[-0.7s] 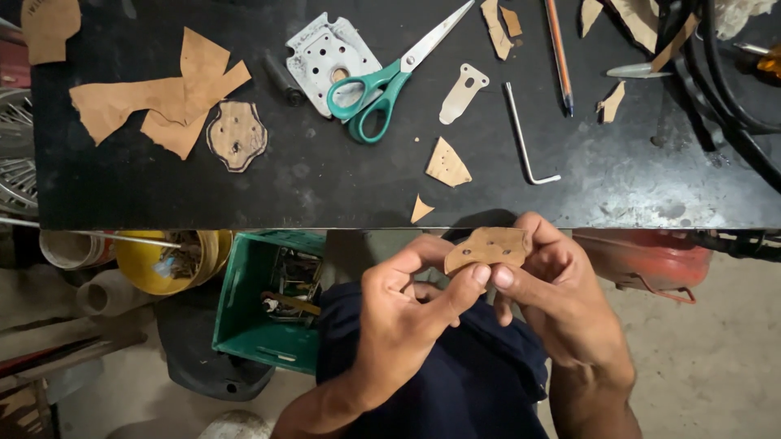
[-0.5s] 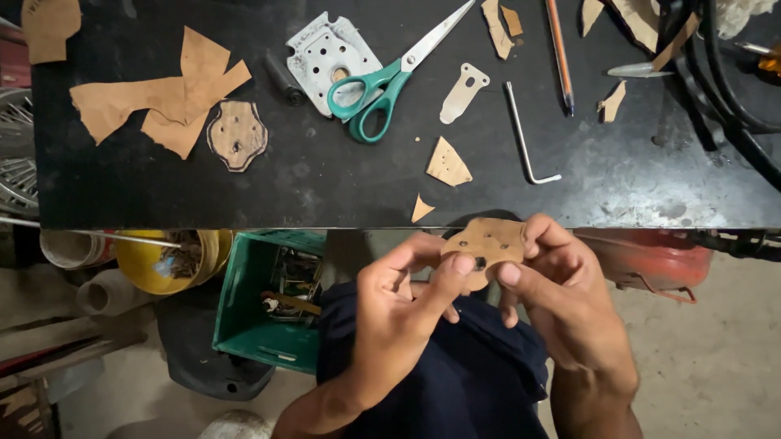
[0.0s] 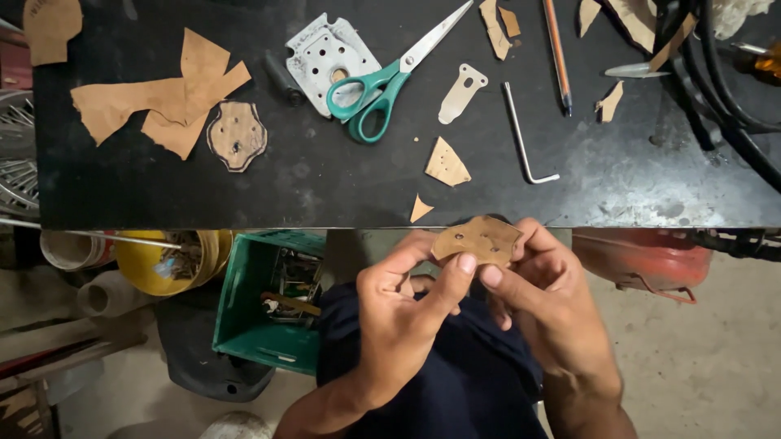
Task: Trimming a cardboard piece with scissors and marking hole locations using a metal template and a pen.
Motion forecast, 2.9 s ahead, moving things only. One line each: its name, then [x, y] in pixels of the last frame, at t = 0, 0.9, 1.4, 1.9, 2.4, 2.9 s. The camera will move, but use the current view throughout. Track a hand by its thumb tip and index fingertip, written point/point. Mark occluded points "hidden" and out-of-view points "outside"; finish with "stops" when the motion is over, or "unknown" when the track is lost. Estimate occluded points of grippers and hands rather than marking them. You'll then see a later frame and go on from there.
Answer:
brown cardboard cutout with punched holes: [477, 243] [474, 245] [482, 249] [485, 250] [483, 257] [478, 268]
left hand: [467, 258]/[473, 255] [461, 259]/[466, 262] [461, 264]/[461, 278] [467, 265]/[463, 263] [462, 256]/[456, 263] [462, 257]/[462, 251]
right hand: [484, 270]/[516, 265] [481, 269]/[497, 265] [492, 265]/[508, 255] [485, 268]/[502, 257] [498, 256]/[501, 260] [494, 258]/[496, 265]

